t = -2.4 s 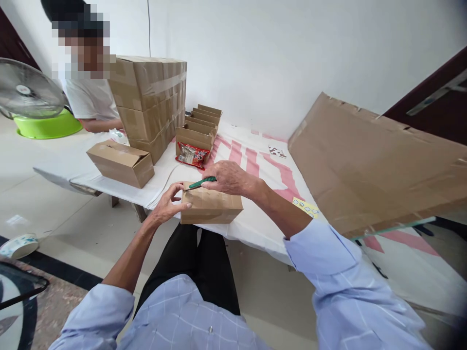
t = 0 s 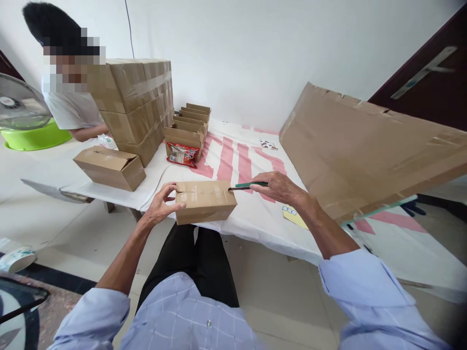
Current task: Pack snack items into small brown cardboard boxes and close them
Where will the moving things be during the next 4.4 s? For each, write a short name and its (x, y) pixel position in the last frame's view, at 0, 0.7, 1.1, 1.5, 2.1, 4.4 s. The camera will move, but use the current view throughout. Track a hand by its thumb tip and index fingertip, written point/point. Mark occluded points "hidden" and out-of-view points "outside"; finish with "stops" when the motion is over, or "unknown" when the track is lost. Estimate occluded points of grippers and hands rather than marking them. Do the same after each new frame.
green utility knife: hidden (230, 182) (265, 181) (248, 206) (260, 216) (260, 216)
left hand: (184, 204)/(180, 194) (184, 204)/(183, 188) (184, 205)/(183, 184) (185, 209)/(185, 191) (178, 201)/(179, 186) (66, 106)/(58, 62)

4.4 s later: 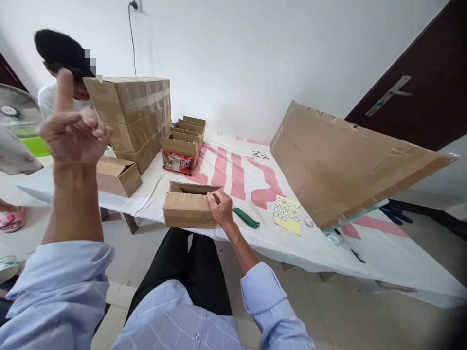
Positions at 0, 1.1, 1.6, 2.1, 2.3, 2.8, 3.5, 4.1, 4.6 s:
small brown cardboard box: (191, 206) (192, 204) (191, 204) (190, 204) (191, 204) (193, 202) (195, 204) (197, 207) (205, 211)
left hand: (73, 115)/(70, 79) (180, 195)/(181, 197) unknown
right hand: (208, 193)/(209, 200) (212, 199)/(209, 198) (211, 197)/(210, 197) (211, 198)/(209, 198) (212, 199)/(209, 198) (213, 200)/(209, 196) (213, 200)/(208, 196) (210, 204)/(206, 199) (208, 203)/(205, 198)

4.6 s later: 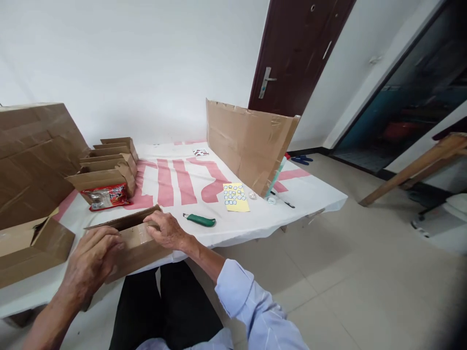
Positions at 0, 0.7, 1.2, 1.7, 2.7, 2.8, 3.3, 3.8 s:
small brown cardboard box: (135, 245) (126, 237) (126, 237) (126, 237) (123, 241) (123, 241) (115, 241) (115, 241)
left hand: (118, 242)/(119, 246) (80, 240)/(81, 245) (122, 228)/(124, 232) (116, 231)/(116, 233) (138, 222)/(142, 229) (139, 223)/(141, 230) (134, 234)/(139, 233) (158, 240)/(163, 231)
right hand: (148, 228)/(141, 225) (120, 135)/(116, 138) (166, 202)/(162, 191) unknown

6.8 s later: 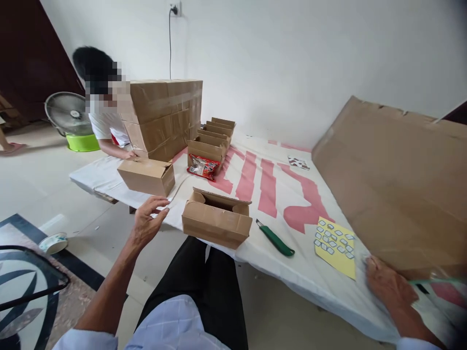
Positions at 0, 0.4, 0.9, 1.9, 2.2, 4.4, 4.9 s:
small brown cardboard box: (217, 219) (217, 219) (217, 222) (211, 225) (214, 220) (237, 183) (243, 197)
yellow snack box: hidden hidden hidden (215, 226) (215, 226) (271, 213) (235, 216)
left hand: (167, 207)/(170, 206) (190, 197)/(195, 198) (196, 214)/(203, 199) (196, 218)/(205, 198) (184, 204)/(194, 199) (224, 200)/(213, 179) (220, 216)/(220, 202)
right hand: (363, 245)/(360, 258) (321, 220)/(315, 220) (203, 167)/(187, 130) (226, 236)/(223, 231) (239, 227)/(248, 224) (285, 219)/(284, 200) (262, 187)/(276, 155)

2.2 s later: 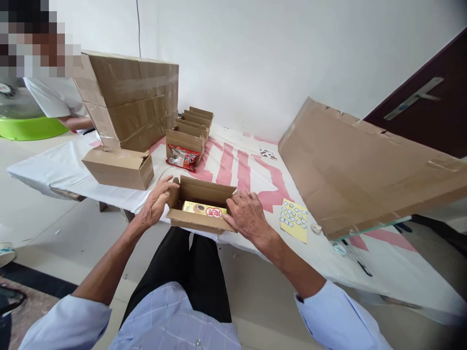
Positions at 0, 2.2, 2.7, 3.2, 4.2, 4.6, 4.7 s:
small brown cardboard box: (201, 206) (219, 172) (228, 182) stops
yellow snack box: (205, 210) (252, 194) (221, 199) (208, 181) (180, 219) (178, 197) (184, 189)
left hand: (169, 193)/(179, 189) (207, 189)/(195, 169) (206, 202)/(204, 190) (195, 189)/(191, 179) (179, 212)/(182, 197) (171, 200)/(164, 188) (170, 197)/(163, 185)
right hand: (222, 212)/(230, 208) (261, 199)/(260, 184) (244, 172)/(255, 144) outside (198, 192)/(195, 184) (200, 203)/(207, 183) (207, 189)/(213, 172)

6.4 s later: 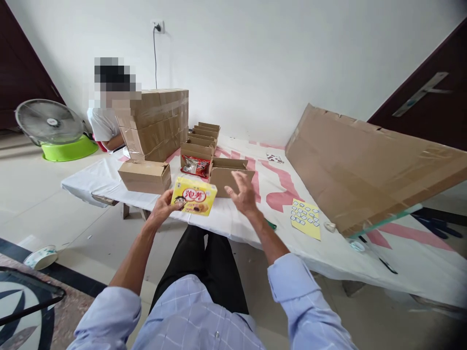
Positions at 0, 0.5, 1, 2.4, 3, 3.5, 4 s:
small brown cardboard box: (229, 178) (231, 180) (231, 179) (240, 179) (239, 177) (243, 180) (244, 180)
yellow snack box: (193, 196) (185, 200) (191, 207) (211, 205) stops
left hand: (187, 203)/(182, 193) (180, 206)/(172, 198) (183, 212)/(180, 202) (204, 202)/(197, 187) (224, 196)/(218, 169) (229, 196)/(224, 168) (229, 196)/(225, 168)
right hand: (226, 184)/(230, 169) (247, 185)/(246, 183) (240, 184)/(245, 168) (251, 185)/(252, 178) (261, 172)/(263, 167) (234, 173)/(235, 174) (234, 172)/(237, 176)

